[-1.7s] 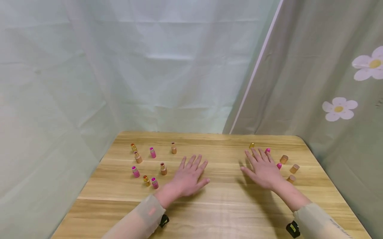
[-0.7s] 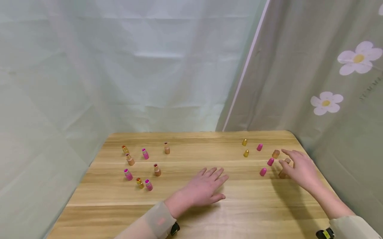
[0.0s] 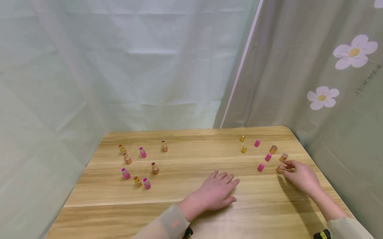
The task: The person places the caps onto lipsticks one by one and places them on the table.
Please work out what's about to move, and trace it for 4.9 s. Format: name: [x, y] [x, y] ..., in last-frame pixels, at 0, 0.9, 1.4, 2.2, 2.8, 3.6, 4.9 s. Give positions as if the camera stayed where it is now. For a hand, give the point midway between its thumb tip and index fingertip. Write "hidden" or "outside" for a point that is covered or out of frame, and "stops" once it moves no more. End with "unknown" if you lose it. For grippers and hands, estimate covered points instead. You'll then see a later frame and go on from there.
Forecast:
rose-gold lipstick cap: [279, 169] [280, 168] [281, 167] [265, 157] [236, 157] [231, 158] [231, 159]
right hand: [277, 167] [274, 170] [275, 168] [260, 159] [230, 157] [224, 159] [225, 160]

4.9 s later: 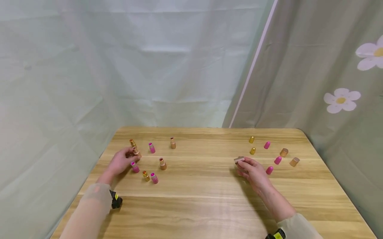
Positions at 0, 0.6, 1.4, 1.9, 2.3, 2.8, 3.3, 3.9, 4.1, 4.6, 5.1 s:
rose-gold lipstick cap: [239, 160] [239, 160] [240, 157] [239, 157] [235, 159] [227, 160] [223, 162] [220, 162] [218, 163] [216, 163] [213, 163]
rose-gold lipstick tube: [137, 153] [134, 145] [181, 149] [194, 157] [200, 160] [205, 161] [206, 163] [208, 163] stops
left hand: [131, 156] [128, 149] [172, 154] [188, 160] [194, 163] [199, 164] [202, 165] [203, 166] [203, 166] [202, 168] [204, 170]
right hand: [233, 160] [233, 159] [234, 157] [232, 157] [228, 159] [221, 160] [216, 162] [213, 163] [212, 164] [211, 164] [208, 162]

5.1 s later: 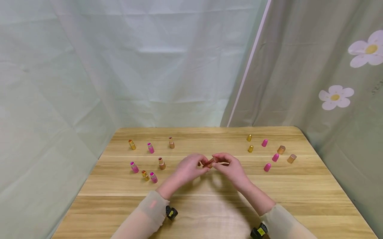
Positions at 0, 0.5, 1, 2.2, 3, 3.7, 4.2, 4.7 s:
rose-gold lipstick cap: [212, 161] [213, 162] [213, 159] [218, 148] [220, 142] stops
rose-gold lipstick tube: [206, 165] [210, 166] [211, 164] [218, 152] [220, 146] stops
left hand: [203, 168] [205, 169] [205, 166] [212, 152] [213, 146] [211, 146] [217, 163] [223, 178]
right hand: [207, 160] [206, 162] [218, 163] [233, 172] [233, 172] [254, 157] [279, 151] [287, 152]

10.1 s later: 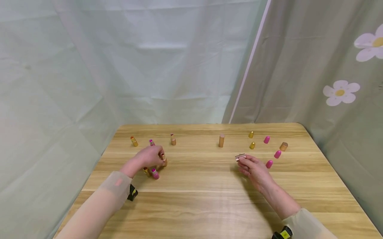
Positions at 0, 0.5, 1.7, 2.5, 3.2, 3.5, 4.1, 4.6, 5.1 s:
rose-gold lipstick cap: [241, 157] [241, 157] [240, 159] [236, 156] [230, 155] [226, 155] [220, 157] [218, 158] [216, 158]
rose-gold lipstick tube: [164, 160] [184, 157] [200, 171] [206, 163] [207, 160] [208, 158] [209, 158] [209, 160] [210, 161]
left hand: [157, 161] [177, 161] [195, 175] [200, 167] [201, 163] [203, 161] [204, 161] [205, 163] [207, 164]
right hand: [234, 158] [234, 158] [233, 159] [229, 157] [223, 157] [219, 157] [212, 157] stops

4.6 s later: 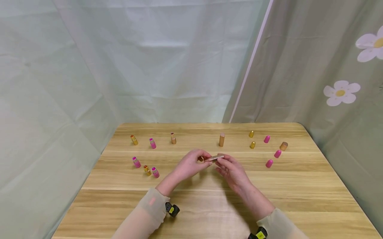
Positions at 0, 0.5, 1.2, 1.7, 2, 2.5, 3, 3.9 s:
rose-gold lipstick cap: [218, 157] [217, 158] [213, 143] [211, 142] [214, 140] stops
rose-gold lipstick tube: [209, 159] [211, 160] [211, 148] [211, 147] [213, 144] stops
left hand: [206, 162] [207, 163] [205, 149] [205, 146] [207, 143] [205, 141] [200, 142] [219, 165]
right hand: [211, 157] [212, 158] [226, 161] [228, 164] [228, 164] [229, 164] [249, 150] [284, 138]

